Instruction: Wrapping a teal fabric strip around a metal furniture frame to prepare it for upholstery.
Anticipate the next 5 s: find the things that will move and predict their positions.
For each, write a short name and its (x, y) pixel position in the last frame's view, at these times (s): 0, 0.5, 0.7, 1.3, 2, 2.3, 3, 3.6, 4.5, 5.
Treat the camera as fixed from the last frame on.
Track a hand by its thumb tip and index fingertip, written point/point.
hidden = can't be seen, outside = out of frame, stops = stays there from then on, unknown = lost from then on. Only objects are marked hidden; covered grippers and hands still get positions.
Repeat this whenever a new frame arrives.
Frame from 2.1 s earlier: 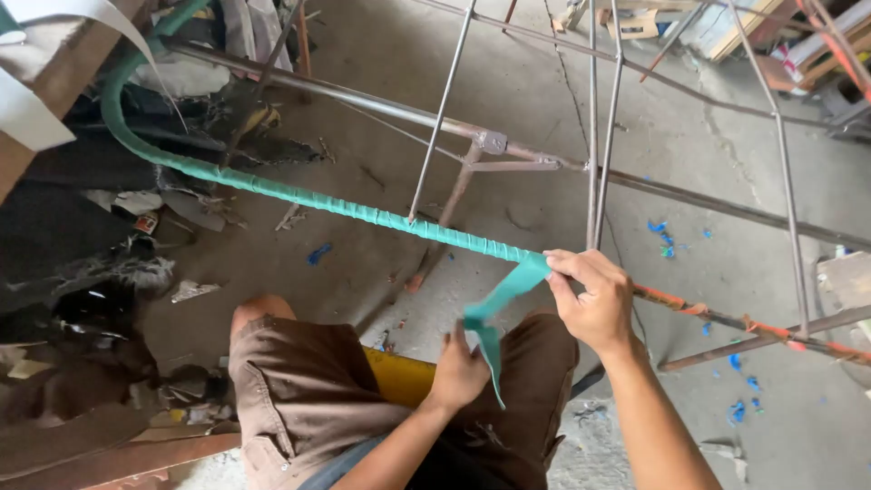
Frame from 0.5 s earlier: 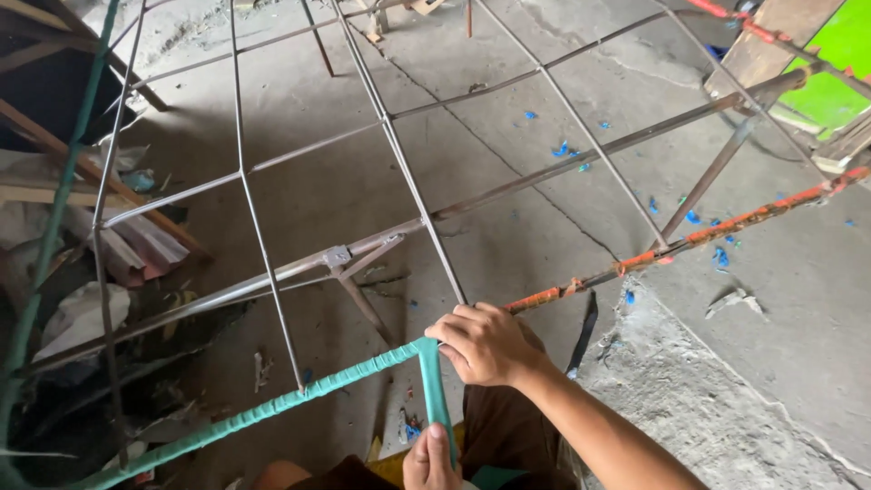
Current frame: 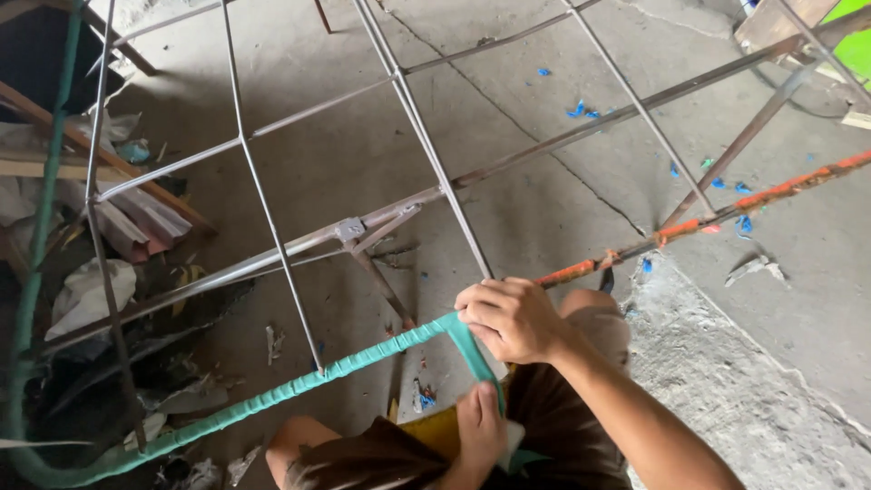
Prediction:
teal fabric strip: (479, 365) (451, 276) (455, 300) (496, 352) (476, 352) (478, 348) (484, 272) (521, 323) (512, 354) (481, 265)
left hand: (486, 385)/(490, 413) (458, 264)/(438, 257) (464, 254)/(442, 264) (474, 334)/(480, 361) (471, 365)/(491, 370) (475, 361)/(498, 380) (477, 251)/(482, 266) (440, 343)/(456, 345) (510, 355)/(537, 378) (481, 256)/(460, 258)
right hand: (464, 318)/(468, 321) (471, 307)/(429, 295) (461, 282)/(459, 277) (520, 475)/(516, 447) (496, 308)/(506, 325) (498, 316)/(537, 315) (501, 309)/(494, 278) (593, 363)/(565, 347) (492, 327)/(477, 280) (494, 307)/(470, 295)

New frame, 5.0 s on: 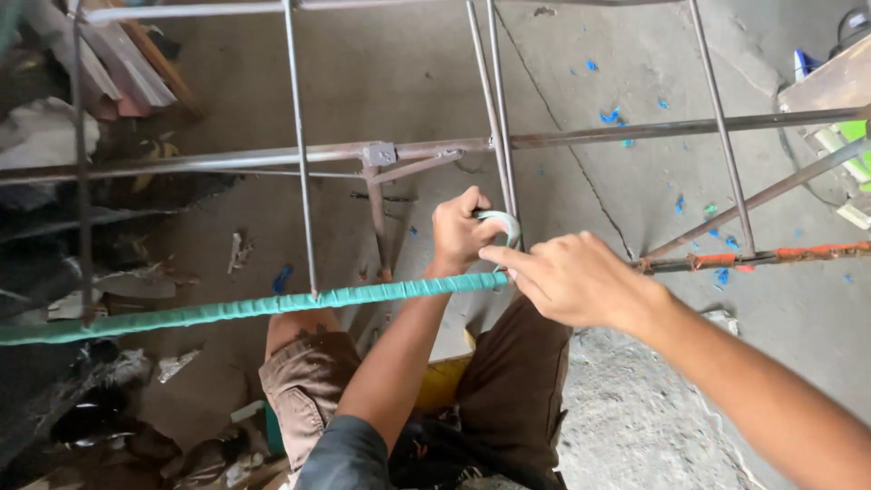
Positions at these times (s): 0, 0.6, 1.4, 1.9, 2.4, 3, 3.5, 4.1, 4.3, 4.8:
teal fabric strip: (504, 229) (531, 295) (521, 329) (495, 240) (503, 240) (556, 324) (529, 314) (538, 230) (541, 216) (537, 334)
left hand: (507, 219)/(484, 215) (477, 304)/(490, 329) (524, 334)/(523, 371) (493, 234)/(479, 233) (513, 232)/(488, 231) (547, 299)/(562, 313) (530, 330)/(548, 373) (553, 207)/(536, 205) (537, 198)/(522, 206) (511, 289)/(552, 299)
right hand: (520, 272)/(495, 254) (580, 350)/(574, 334) (506, 299)/(494, 256) (515, 289)/(498, 255) (517, 259)/(524, 263) (583, 378)/(585, 385) (517, 299)/(567, 287) (519, 279)/(550, 289) (514, 228)/(546, 268) (535, 354)/(547, 361)

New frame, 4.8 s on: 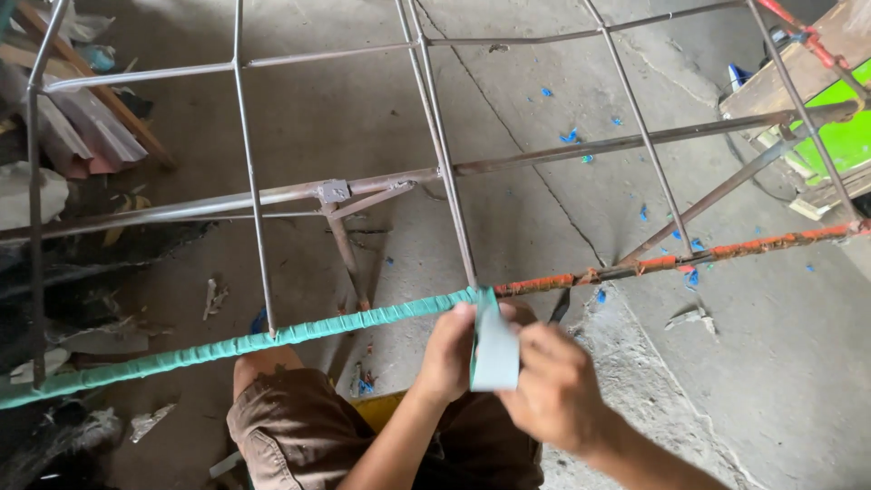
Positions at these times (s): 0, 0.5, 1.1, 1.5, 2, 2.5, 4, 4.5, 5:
teal fabric strip: (494, 347) (480, 339) (501, 248) (543, 257) (513, 350) (511, 361) (528, 253) (525, 254) (567, 309)
yellow stool: (381, 410) (381, 410) (381, 410) (381, 410) (381, 410) (381, 410) (448, 370) (475, 386) (412, 390)
left hand: (468, 305)/(510, 312) (477, 352)/(496, 384) (526, 257)/(505, 232) (498, 265)/(476, 255) (511, 310)/(523, 329) (499, 313)/(503, 331) (430, 361)/(418, 379) (476, 347)/(455, 375) (473, 333)/(494, 348)
right hand: (489, 365)/(502, 372) (479, 306)/(518, 297) (483, 284)/(501, 294) (506, 292)/(502, 283) (568, 378)/(554, 349) (495, 304)/(517, 285) (492, 248)/(505, 270) (488, 256)/(496, 270) (524, 327)/(530, 305)

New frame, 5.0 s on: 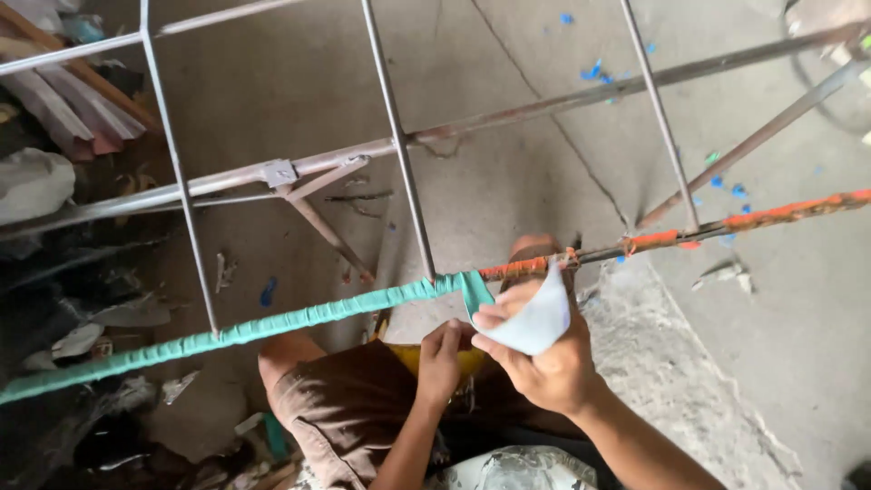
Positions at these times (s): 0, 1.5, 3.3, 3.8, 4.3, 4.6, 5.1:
teal fabric strip: (528, 316) hidden hidden hidden hidden (489, 293) (493, 319)
dark gray fabric strip: hidden (568, 284) outside outside hidden hidden hidden
right hand: (478, 335)/(485, 312) (572, 304)/(565, 312) outside unknown

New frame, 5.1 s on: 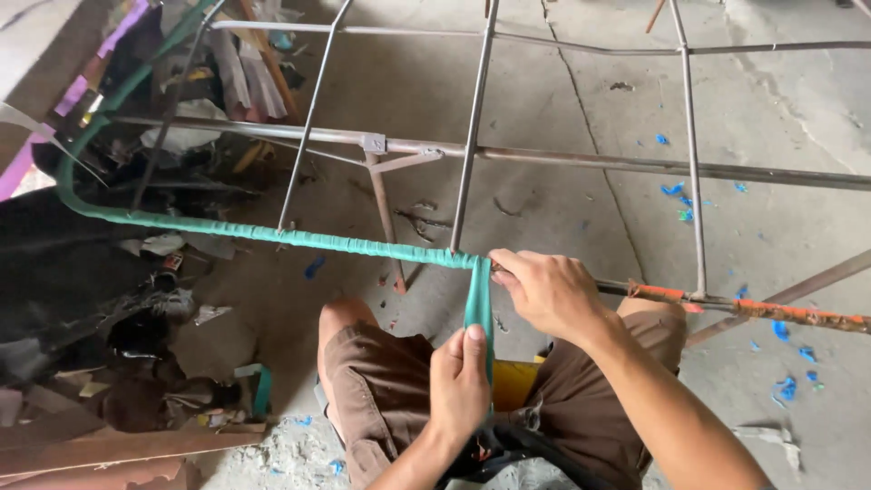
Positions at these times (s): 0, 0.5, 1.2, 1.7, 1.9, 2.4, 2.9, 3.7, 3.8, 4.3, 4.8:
teal fabric strip: (478, 310) (491, 258) (511, 323) (498, 309) (502, 315) (529, 242) (521, 260) (507, 289) (517, 256) (536, 247) (531, 292)
left hand: (476, 326)/(474, 365) (501, 263)/(492, 283) (471, 278)/(495, 307) (495, 311)/(496, 343) (500, 338)/(496, 372) (538, 225)/(529, 229) (520, 276)/(514, 266) (510, 300)/(507, 334) (517, 258)/(513, 286) (491, 270)/(501, 269) (529, 286)/(534, 316)
right hand: (497, 276)/(495, 263) (497, 244)/(506, 286) (495, 332)/(495, 322) (509, 272)/(517, 276) (510, 270)/(524, 290) (506, 252)/(535, 292) (534, 284)/(547, 301) (525, 269)/(529, 275) (520, 260)/(541, 288) (519, 266)/(543, 297) (544, 287)/(525, 276)

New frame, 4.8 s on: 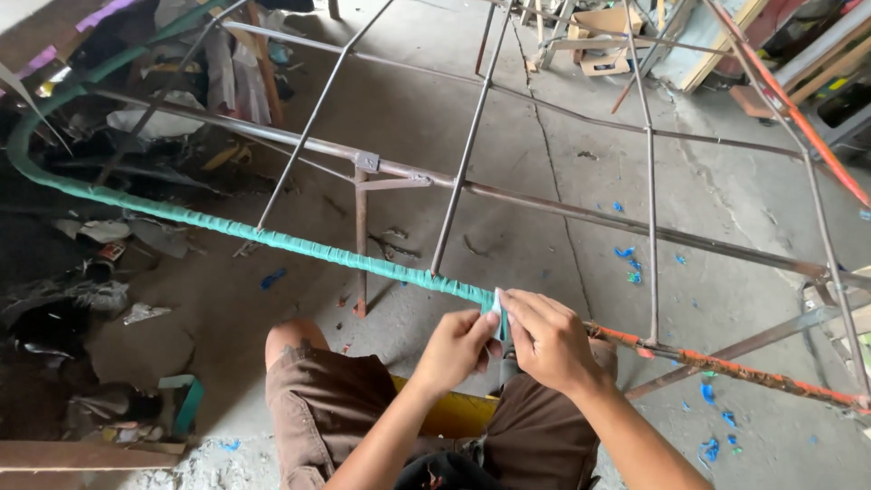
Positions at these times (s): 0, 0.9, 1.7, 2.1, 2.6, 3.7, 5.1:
teal fabric strip: (499, 316) (506, 276) (503, 318) (508, 295) (505, 299) (506, 306) hidden
left hand: (498, 310)/(499, 340) (513, 279)/(507, 265) (503, 337)/(509, 364) (508, 301)/(509, 303) (496, 306)/(493, 332) (508, 317)/(508, 337) outside
right hand: (513, 312)/(496, 299) (497, 279)/(504, 312) (521, 315)/(510, 298) (512, 278)/(533, 316) (509, 298)/(502, 287) (519, 293)/(525, 321) unknown

